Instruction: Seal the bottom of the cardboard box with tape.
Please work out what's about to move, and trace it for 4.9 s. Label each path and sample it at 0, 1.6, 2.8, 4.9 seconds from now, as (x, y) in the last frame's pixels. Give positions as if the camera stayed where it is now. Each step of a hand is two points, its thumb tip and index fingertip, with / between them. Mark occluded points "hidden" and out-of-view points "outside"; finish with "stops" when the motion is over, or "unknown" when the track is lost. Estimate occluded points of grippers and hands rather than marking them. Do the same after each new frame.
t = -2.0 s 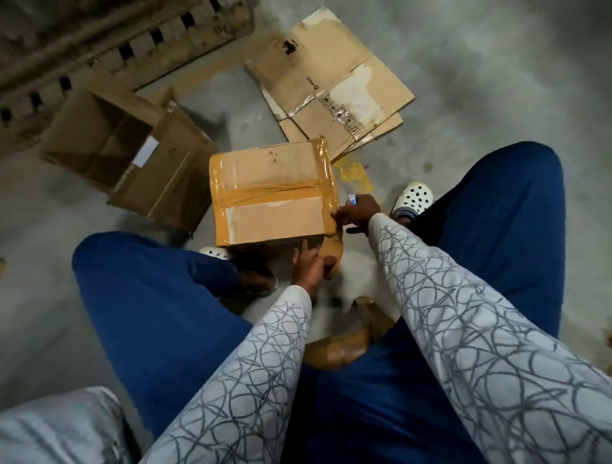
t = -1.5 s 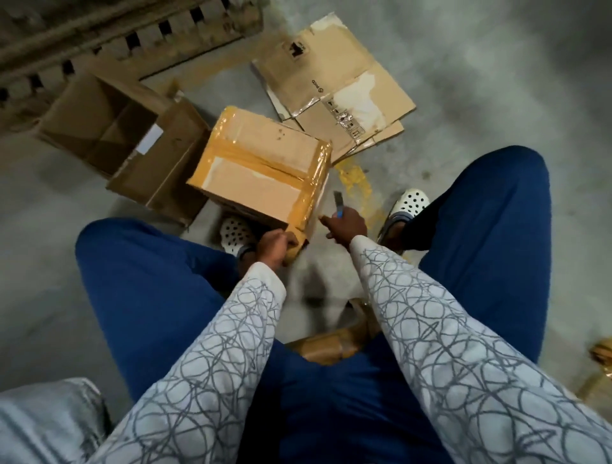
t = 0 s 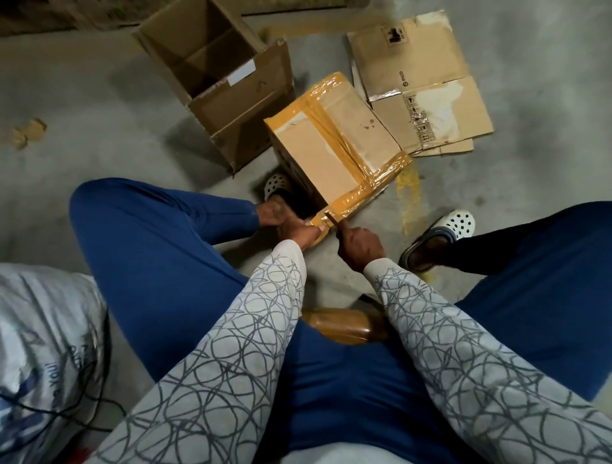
cardboard box with brown-taped edges: (335, 153) (337, 145) (340, 141) hidden
brown packing tape roll: (315, 232) (319, 238) (344, 250) hidden
blue-handled cutter blade: (335, 223) (328, 186) (426, 151) hidden
left hand: (327, 226)/(308, 227) (321, 235)/(302, 226) (340, 210)/(335, 225) unknown
right hand: (342, 234)/(341, 224) (330, 201)/(336, 196) (407, 167)/(414, 164) unknown

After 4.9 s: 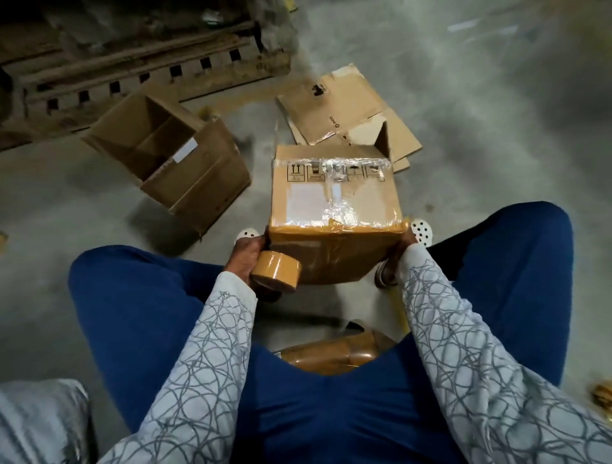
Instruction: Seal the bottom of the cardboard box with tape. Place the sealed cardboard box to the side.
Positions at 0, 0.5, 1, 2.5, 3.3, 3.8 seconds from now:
cardboard box with brown-taped edges: hidden (330, 207) (322, 190) (308, 199) (246, 139) (179, 150)
brown packing tape roll: hidden (279, 282) (272, 270) (289, 272) (239, 196) (218, 196)
blue-handled cutter blade: hidden hidden hidden (369, 194) (299, 125) (253, 151)

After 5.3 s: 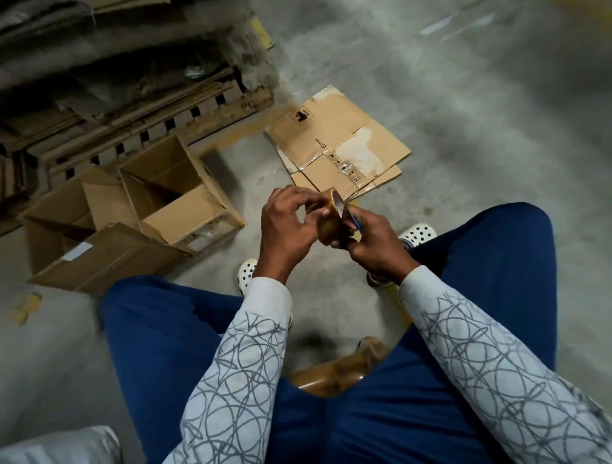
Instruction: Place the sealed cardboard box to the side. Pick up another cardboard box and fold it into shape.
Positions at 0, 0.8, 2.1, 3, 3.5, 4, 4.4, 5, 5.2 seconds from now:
brown packing tape roll: (330, 216) (312, 246) (313, 246) (285, 189) (276, 181) (289, 187) (271, 177) (266, 254) (268, 282)
blue-handled cutter blade: (355, 221) (340, 233) (330, 230) (340, 205) (346, 223) stops
cardboard box with torn white patch and clear tape: (338, 142) (338, 142) (338, 142) (338, 142) (338, 142) (345, 154) (320, 142) (293, 173) (298, 196)
left hand: (322, 207)/(324, 196) (292, 230)/(295, 226) (294, 226)/(293, 227) (284, 187)/(283, 178) (274, 186)/(272, 177) (288, 190)/(286, 185) (283, 169)/(267, 168) (279, 201)/(274, 221) (283, 235)/(285, 252)
right hand: (336, 243)/(335, 226) (322, 258)/(337, 244) (316, 250)/(328, 240) (340, 202)/(333, 217) (355, 206)/(350, 222) (332, 188)/(333, 190) (316, 171)/(319, 173) (280, 248)/(277, 250) (279, 280)/(272, 280)

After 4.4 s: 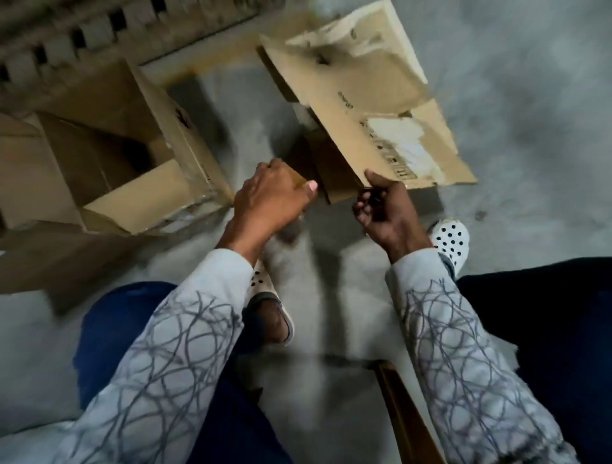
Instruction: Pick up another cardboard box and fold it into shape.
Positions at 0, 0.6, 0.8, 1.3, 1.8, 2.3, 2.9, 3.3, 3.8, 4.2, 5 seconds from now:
brown packing tape roll: (292, 187) (288, 381) (288, 413) (286, 379) (283, 349) (212, 327) (215, 331) (207, 326) (204, 322) (189, 339) hidden
cardboard box with torn white patch and clear tape: (368, 110) (349, 275) (348, 308) (312, 302) (364, 312) (330, 327) (357, 313) (356, 313) (347, 301) (322, 308) (340, 303)
left hand: (315, 180)/(284, 164) (326, 317)/(304, 316) (323, 357)/(317, 365) (298, 348)/(294, 364) (326, 365)/(313, 364) (248, 323)/(247, 320) (256, 322)/(256, 318) (252, 321)/(251, 316) (242, 321)/(241, 318) (232, 335)/(230, 331) (262, 332)/(257, 325)
right hand: (362, 176)/(366, 179) (320, 399)/(312, 393) (304, 402)/(292, 401) (318, 402)/(314, 423) (371, 327)/(396, 308) (400, 402)/(394, 417) (323, 391)/(334, 345) (324, 374)/(326, 344) (337, 369)/(369, 315) (327, 393)/(329, 334) (333, 323)/(348, 285)

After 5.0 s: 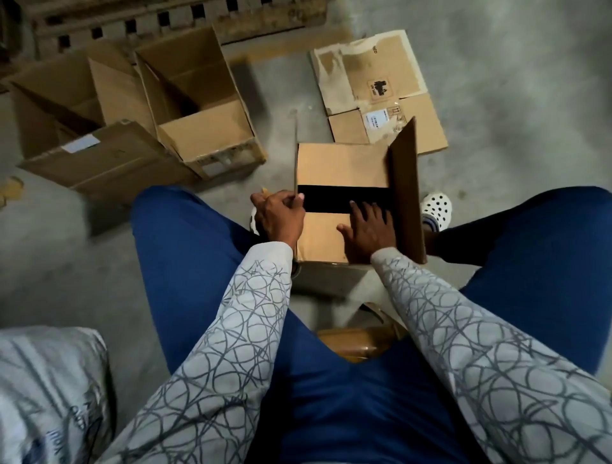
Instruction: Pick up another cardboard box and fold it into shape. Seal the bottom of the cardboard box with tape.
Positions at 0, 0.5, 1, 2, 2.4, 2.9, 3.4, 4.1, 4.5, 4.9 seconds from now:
brown packing tape roll: hidden hidden hidden (354, 228) (324, 238) (362, 238) (358, 196) (347, 187) (342, 184) (347, 178)
left hand: (301, 196)/(296, 198) (319, 228)/(326, 215) (305, 227)/(308, 209) (337, 180)/(327, 172) (319, 158)/(316, 151) (358, 171)/(359, 162) (352, 142)/(352, 135) (348, 140)/(347, 132) (344, 138)/(347, 130) (345, 151)/(352, 138)
right hand: (344, 224)/(358, 201) (374, 216)/(404, 192) (325, 264)/(341, 231) (358, 201)/(350, 188) (308, 249)/(321, 220) (352, 230)/(359, 234) (359, 177)/(356, 195) (345, 167)/(352, 187) stops

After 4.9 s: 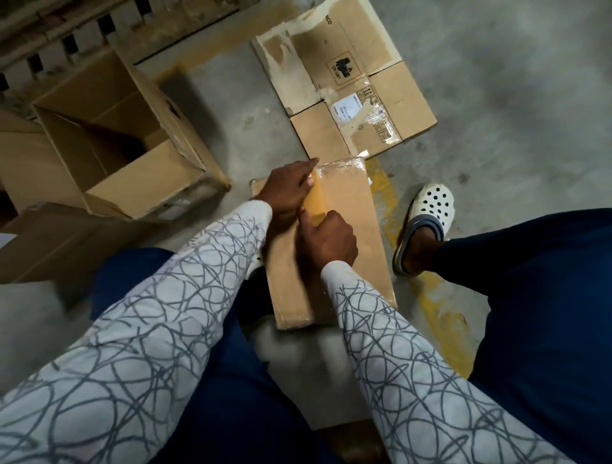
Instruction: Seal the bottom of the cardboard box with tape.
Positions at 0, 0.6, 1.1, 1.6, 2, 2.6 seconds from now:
brown packing tape roll: (317, 220) (340, 341) (344, 343) (350, 334) (356, 328) (364, 317)
cardboard box with torn white patch and clear tape: (325, 242) (324, 243) (326, 243) (326, 250) (338, 266) (337, 233)
left hand: (310, 178)/(315, 157) (302, 177)/(312, 149) (304, 181)/(311, 152) (355, 305)/(341, 269) (343, 287)/(360, 300) (318, 186)/(306, 164)
right hand: (306, 207)/(323, 223) (333, 321)/(337, 335) (340, 326)/(341, 345) (345, 329)/(347, 328) (353, 326)/(356, 318) (377, 313)/(374, 302)

